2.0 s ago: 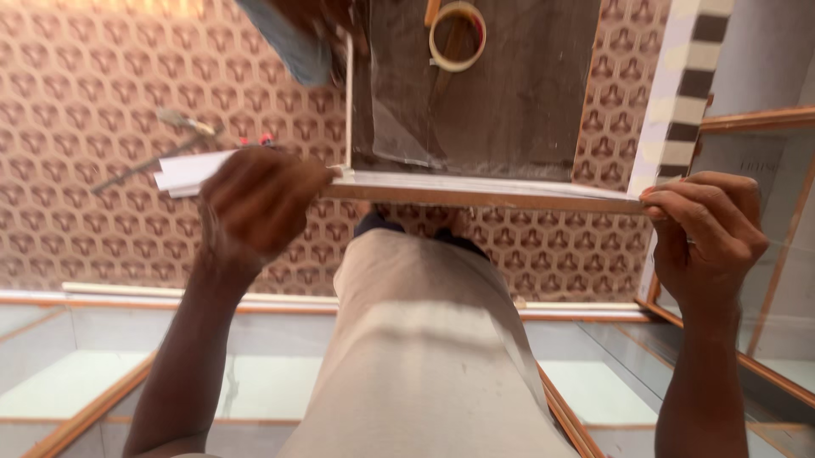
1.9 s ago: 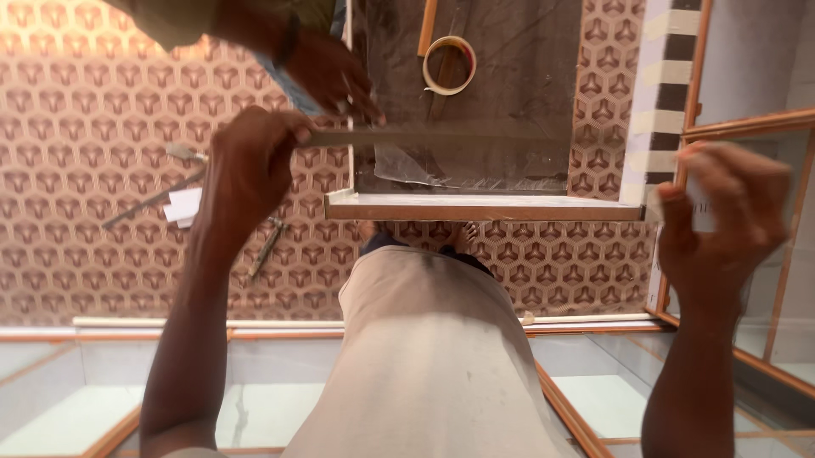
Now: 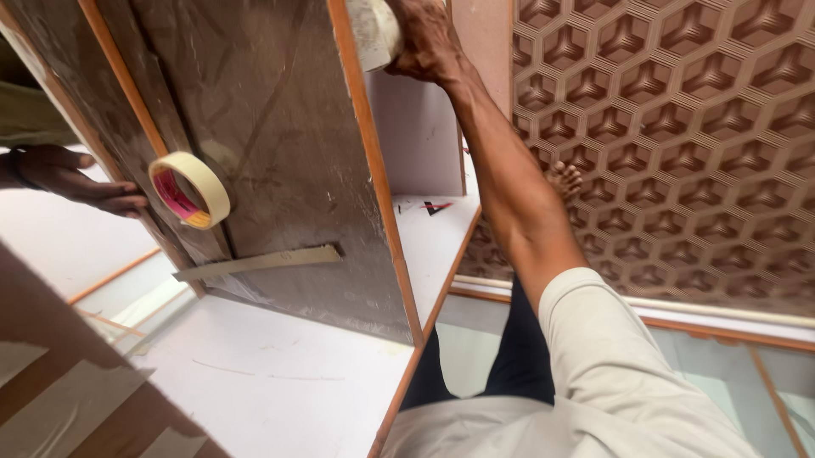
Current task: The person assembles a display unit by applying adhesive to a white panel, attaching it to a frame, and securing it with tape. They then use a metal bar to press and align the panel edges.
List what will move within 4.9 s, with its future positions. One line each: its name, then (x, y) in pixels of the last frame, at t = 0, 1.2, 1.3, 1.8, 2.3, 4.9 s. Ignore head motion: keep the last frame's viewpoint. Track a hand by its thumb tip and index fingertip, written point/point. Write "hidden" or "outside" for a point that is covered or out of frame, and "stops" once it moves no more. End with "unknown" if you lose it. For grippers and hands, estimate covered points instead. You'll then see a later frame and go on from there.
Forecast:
white adhesive jar: (373, 31) outside outside outside outside hidden
left hand: (145, 430)/(120, 426) outside outside outside outside unknown
right hand: (388, 63)/outside outside outside outside outside outside

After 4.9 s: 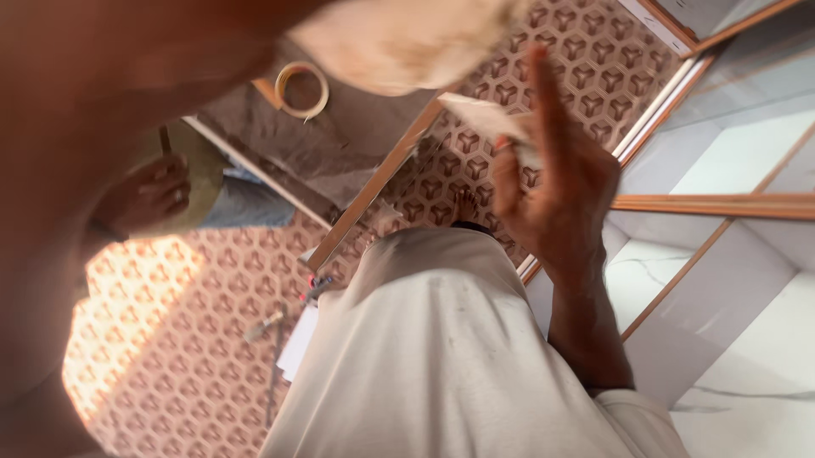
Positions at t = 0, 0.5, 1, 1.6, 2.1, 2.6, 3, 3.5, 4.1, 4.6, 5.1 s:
white adhesive jar: hidden (435, 33) (370, 41) (322, 48) (288, 68) (323, 96) (294, 75) (355, 17) (353, 31) stops
small glue-stained white board: (490, 122) (459, 114) (504, 224) (492, 89) (464, 110) (422, 140) (327, 36) outside stops
right hand: (514, 129)/(544, 69) (455, 97)/(463, 62) (466, 176)/(479, 72) (507, 107)/(517, 1) (490, 176)/(437, 135) (408, 151)/outside (455, 46)/outside (519, 154)/(526, 92) (516, 116)/(512, 55) (543, 67)/(515, 17) (540, 45)/(501, 11)

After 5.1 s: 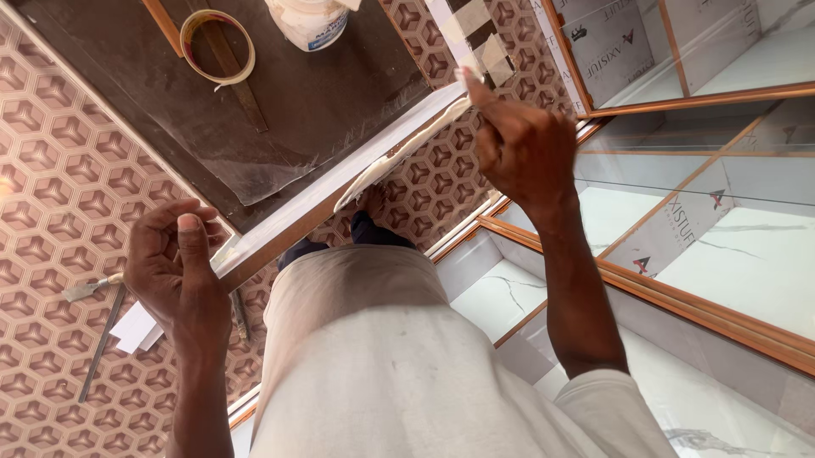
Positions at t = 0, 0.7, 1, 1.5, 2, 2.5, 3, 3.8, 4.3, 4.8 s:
left hand: (190, 216)/(195, 210) (189, 215)/(191, 215) (198, 216)/(197, 213) (203, 217)/(203, 212) (135, 238)/(170, 220) (114, 252)/(153, 228) (91, 261)/(125, 239) (101, 256)/(128, 235) (109, 262)/(132, 242) (107, 263)/(129, 243)
right hand: (496, 118)/(471, 72) (504, 136)/(491, 87) (484, 145)/(480, 92) (424, 166)/(438, 107) (433, 181)/(451, 118) (315, 278)/(290, 251) (336, 257)/(308, 213) (361, 245)/(373, 188) (310, 305)/(279, 278) (317, 293)/(299, 259)

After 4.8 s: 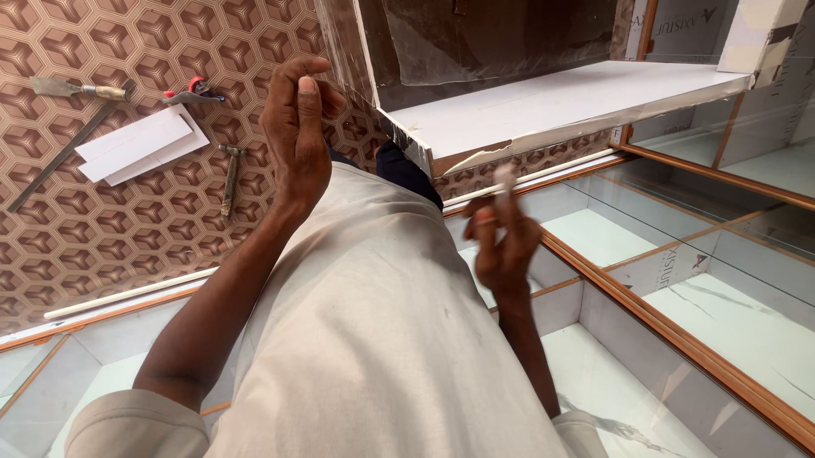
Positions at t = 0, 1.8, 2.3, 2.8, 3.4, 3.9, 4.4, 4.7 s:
small glue-stained white board: hidden hidden hidden hidden (238, 57) (180, 99) (188, 89) (189, 96)
right hand: (488, 206)/(504, 167) (742, 96)/(759, 49) outside outside (610, 136)/(494, 142) (627, 142)/(500, 103) (513, 191)/(454, 148) (502, 189)/(454, 150)

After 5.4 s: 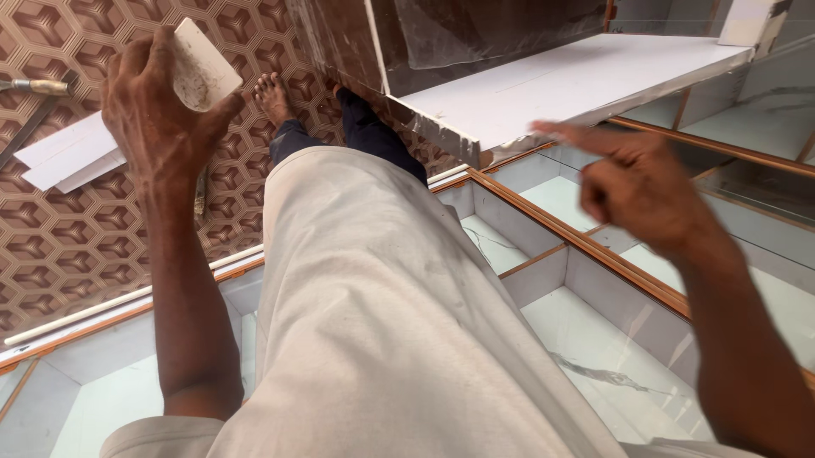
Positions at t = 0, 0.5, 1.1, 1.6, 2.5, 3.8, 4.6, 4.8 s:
small glue-stained white board: (202, 67) (228, 67) (242, 60) (262, 61) (275, 64) (314, 31) (333, 8) outside
left hand: (234, 105)/(169, 41) (262, 102)/(201, 25) (269, 100)/(213, 15) (281, 101)/(240, 18) (298, 104)/(256, 21) (338, 79)/outside (355, 56)/outside (355, 51)/outside
right hand: (595, 170)/(544, 130) (599, 189)/(564, 121) (553, 173)/(597, 114) (481, 205)/(490, 156) (520, 176)/(537, 136) (609, 131)/(637, 94) (731, 111)/(761, 77) (738, 109)/(749, 68)

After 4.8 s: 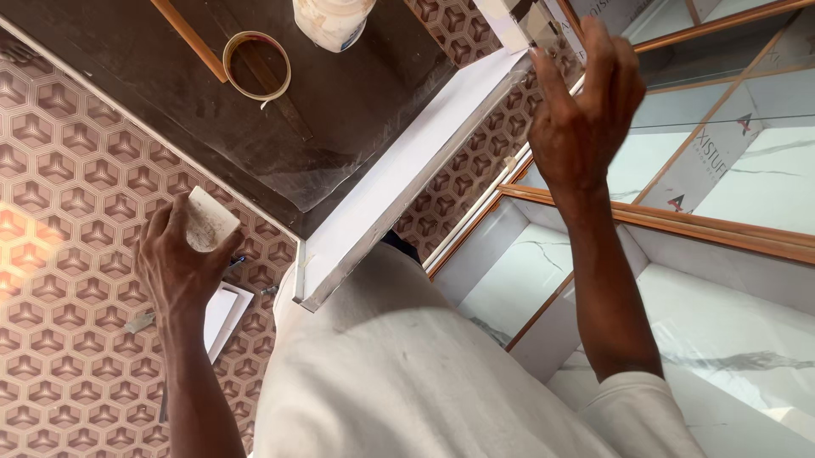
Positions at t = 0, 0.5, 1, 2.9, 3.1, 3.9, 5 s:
small glue-stained white board: (209, 220) (214, 226) (217, 207) (377, 12) stops
left hand: (245, 239)/(184, 200) (250, 240)/(190, 208) (251, 229)/(193, 190) (335, 107)/(275, 5) (266, 173)/(208, 115) (246, 268)/(210, 255) (246, 318)/(210, 321)
right hand: (572, 92)/(543, 63) (536, 101)/(515, 54) (548, 118)/(531, 73) (508, 131)/(564, 68) (501, 95)/(537, 31) (554, 80)/(541, 44) (437, 197)/(432, 196)

